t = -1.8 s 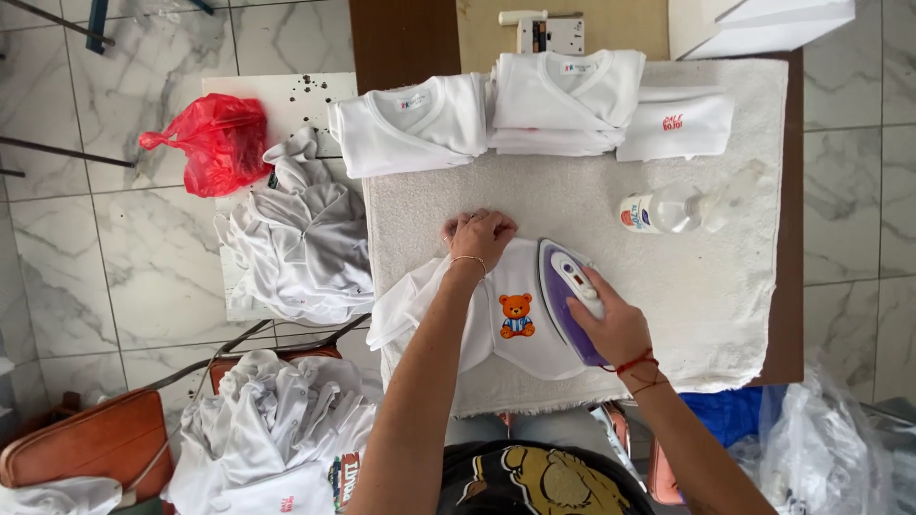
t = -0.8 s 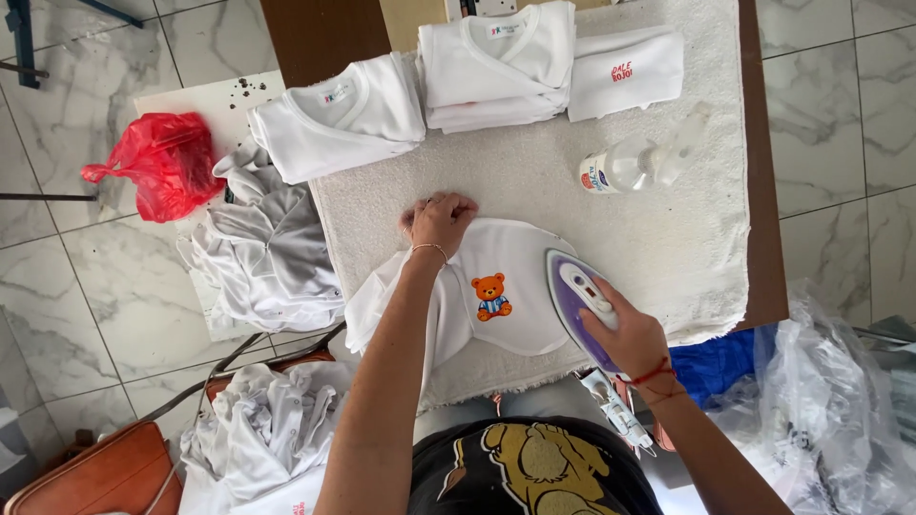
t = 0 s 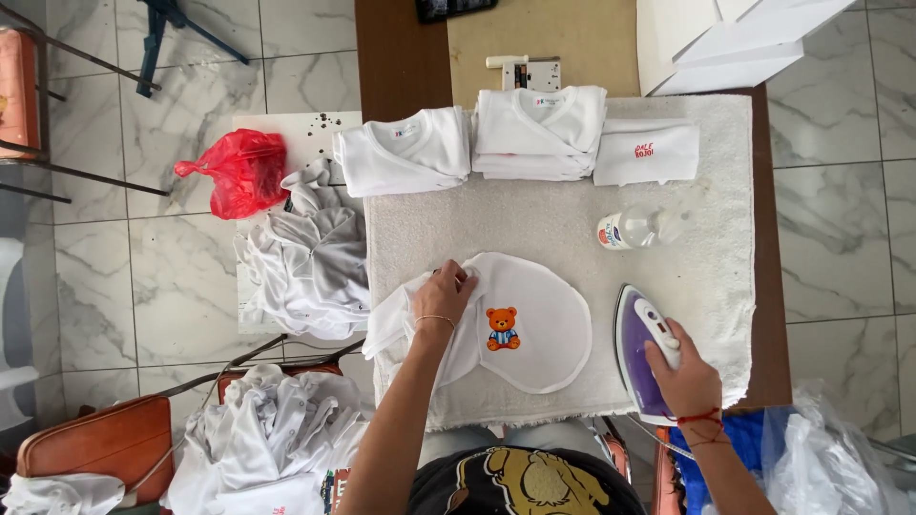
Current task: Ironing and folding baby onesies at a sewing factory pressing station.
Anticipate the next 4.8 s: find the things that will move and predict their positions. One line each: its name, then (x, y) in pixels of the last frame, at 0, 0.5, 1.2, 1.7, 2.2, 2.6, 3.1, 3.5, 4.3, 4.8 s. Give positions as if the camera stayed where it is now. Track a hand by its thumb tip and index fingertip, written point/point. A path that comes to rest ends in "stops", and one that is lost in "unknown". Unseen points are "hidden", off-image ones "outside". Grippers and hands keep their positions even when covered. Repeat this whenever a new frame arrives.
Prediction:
purple and white steam iron: (648, 355) (657, 323) stops
white baby onesie with teddy bear print: (484, 323) (511, 374) (505, 457) (477, 323) (468, 316) (473, 317) (466, 316) stops
left hand: (471, 277)/(460, 282) (493, 400)/(479, 411) (396, 493)/(374, 508) (459, 336)/(448, 326) (511, 345)/(497, 326) (421, 298)/(405, 299) (409, 296)/(387, 284) (506, 295)/(503, 296) (510, 279)/(513, 285) (508, 293)/(502, 268)
right hand: (649, 346)/(667, 322) (561, 313)/(548, 269) (651, 445)/(658, 428) (532, 302)/(533, 291) (505, 292)/(500, 310) (499, 323)/(517, 310) (517, 313)/(516, 324) (519, 296)/(519, 291) (523, 298)/(521, 289) (507, 291)/(517, 309)

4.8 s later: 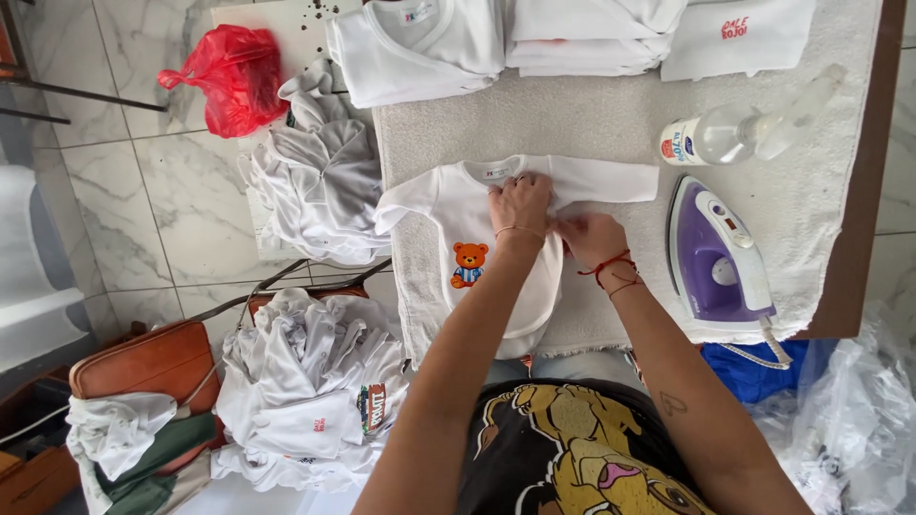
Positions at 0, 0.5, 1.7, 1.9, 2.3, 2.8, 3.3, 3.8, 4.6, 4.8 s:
white baby onesie with teddy bear print: (497, 246) (500, 248) (508, 237) (507, 237) (507, 231) (507, 229) (509, 228) (509, 228) (508, 232) (511, 239)
left hand: (547, 221)/(541, 191) (454, 295)/(438, 286) (458, 329)/(461, 333) (466, 358)/(484, 351) (479, 345)/(480, 339) (487, 350)/(481, 347) (485, 342)/(476, 341) (486, 336)/(473, 338) (480, 320)/(484, 322) (481, 327)/(479, 334)
right hand: (548, 220)/(558, 240) (546, 285)/(570, 284) (511, 376)/(509, 375) (513, 366)/(510, 370) (502, 352)/(505, 337) (503, 334)/(500, 327) (507, 334)/(509, 334) stops

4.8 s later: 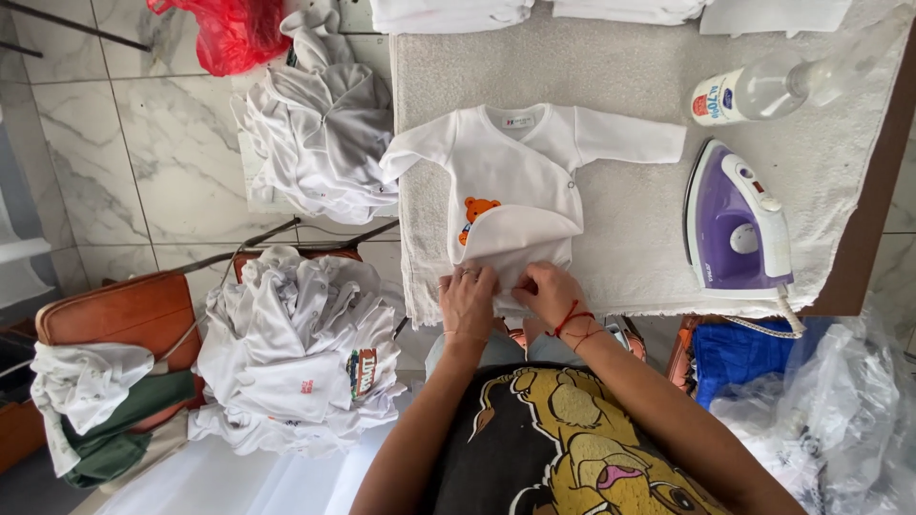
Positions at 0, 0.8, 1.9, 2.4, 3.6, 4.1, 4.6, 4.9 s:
purple and white steam iron: (737, 220) (737, 220) (737, 220) (727, 207) (452, 199) (454, 204) (437, 175) (481, 204)
white baby onesie with teddy bear print: (515, 200) (505, 198) (584, 247) stops
left hand: (489, 279)/(488, 286) (454, 223)/(431, 214) (422, 219)/(419, 222) (421, 255)/(381, 234) (423, 295)/(414, 277) (415, 298)/(405, 280) (422, 302)/(411, 282) (403, 312)/(404, 295)
right hand: (516, 291)/(520, 286) (564, 222)/(574, 232) (518, 212)/(505, 192) (722, 220)/(771, 209) (412, 230)/(385, 199) (410, 235)/(386, 201) (396, 196)/(383, 160) (438, 205)/(460, 160)

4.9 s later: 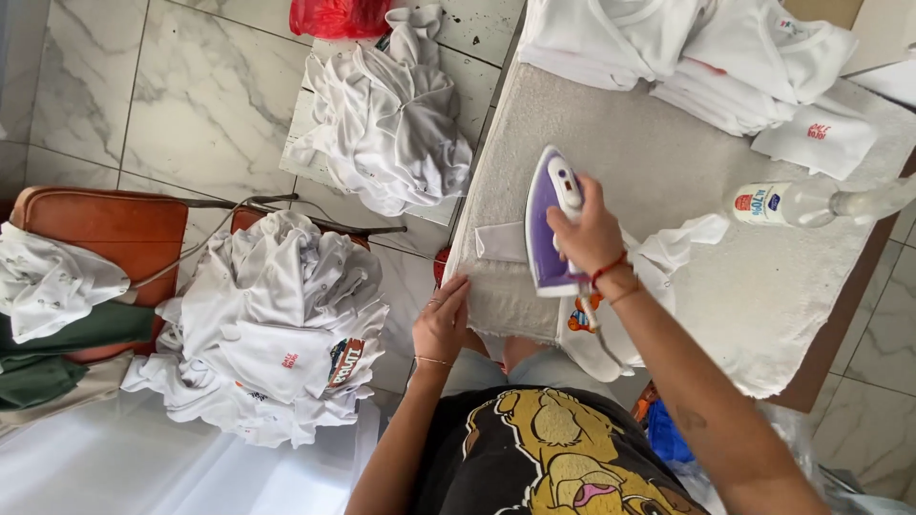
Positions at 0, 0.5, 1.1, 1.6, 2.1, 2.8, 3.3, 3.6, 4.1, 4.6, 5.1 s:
purple and white steam iron: (558, 226) (516, 259) (531, 236) (515, 265) (512, 268) (748, 345) (773, 336) stops
white baby onesie with teddy bear print: (608, 286) (608, 286) (608, 286) (608, 286) (608, 286) (607, 299) (608, 298) (628, 292) (693, 269) (606, 245) (608, 241)
left hand: (461, 302)/(469, 286) (429, 290)/(446, 289) (407, 281)/(422, 282) (436, 272)/(450, 278) (443, 267)/(456, 273) (528, 243)/(518, 227) (527, 249)/(511, 241) (528, 246)/(518, 239) (518, 266)/(517, 282) (575, 290)/(579, 302) (514, 307)/(523, 310)
right hand: (546, 211)/(573, 180) (535, 232)/(562, 225) (547, 204)/(574, 194) (515, 245)/(532, 211) (512, 257)/(525, 220) (791, 334)/(813, 304) (730, 238)/(745, 236) (787, 248)/(787, 252) (909, 368)/outside (746, 326)/(724, 327) (650, 297)/(643, 288)

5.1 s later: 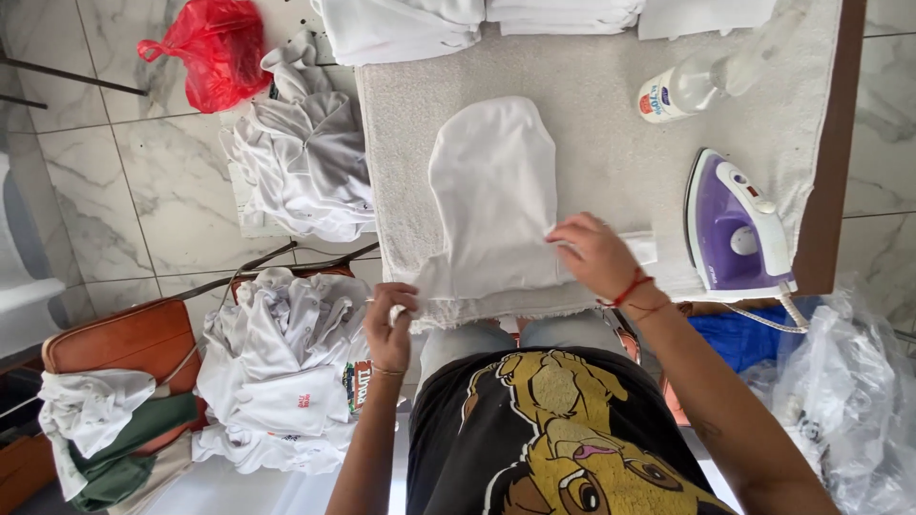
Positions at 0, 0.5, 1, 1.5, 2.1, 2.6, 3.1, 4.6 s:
purple and white steam iron: (737, 226) (737, 226) (736, 226) (645, 260) (652, 258) (634, 216) (630, 227) (759, 195)
left hand: (409, 312)/(416, 313) (431, 280)/(444, 280) (473, 248)/(460, 251) (465, 270)/(453, 274) (470, 295)/(470, 296) (457, 299)/(456, 297) (446, 298)/(443, 296) (372, 285)/(360, 299)
right hand: (559, 247)/(547, 241) (479, 247)/(487, 246) (731, 212)/(771, 196) (622, 289)/(613, 258) (628, 293)/(607, 268) (615, 257)/(593, 235) (612, 269)/(590, 247) (459, 259)/(465, 253)

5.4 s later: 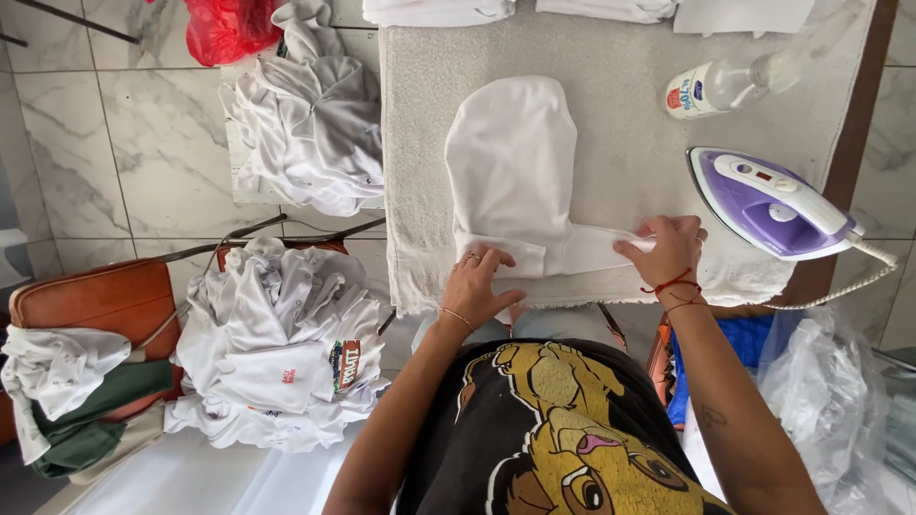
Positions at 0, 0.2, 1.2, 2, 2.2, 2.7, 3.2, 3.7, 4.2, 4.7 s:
white baby onesie with teddy bear print: (512, 183) (518, 184) (514, 170) (515, 188) (515, 199) (514, 209) (514, 200) (515, 189) (510, 176) (507, 169)
left hand: (518, 294)/(508, 265) (509, 292)/(513, 254) (504, 255)/(497, 249) (475, 156)/(469, 128) (457, 169)/(477, 166) (452, 171)/(459, 163) (437, 156)/(455, 159) (482, 226)/(506, 203) (471, 196)/(466, 191) (459, 141)/(435, 133)
right hand: (620, 247)/(644, 237) (621, 260)/(634, 246) (530, 249)/(528, 233) (561, 143)/(571, 139) (573, 179)/(564, 179) (581, 170)/(556, 161) (591, 161)/(576, 155) (549, 239)/(537, 202) (557, 192)/(550, 192) (548, 149)/(575, 143)

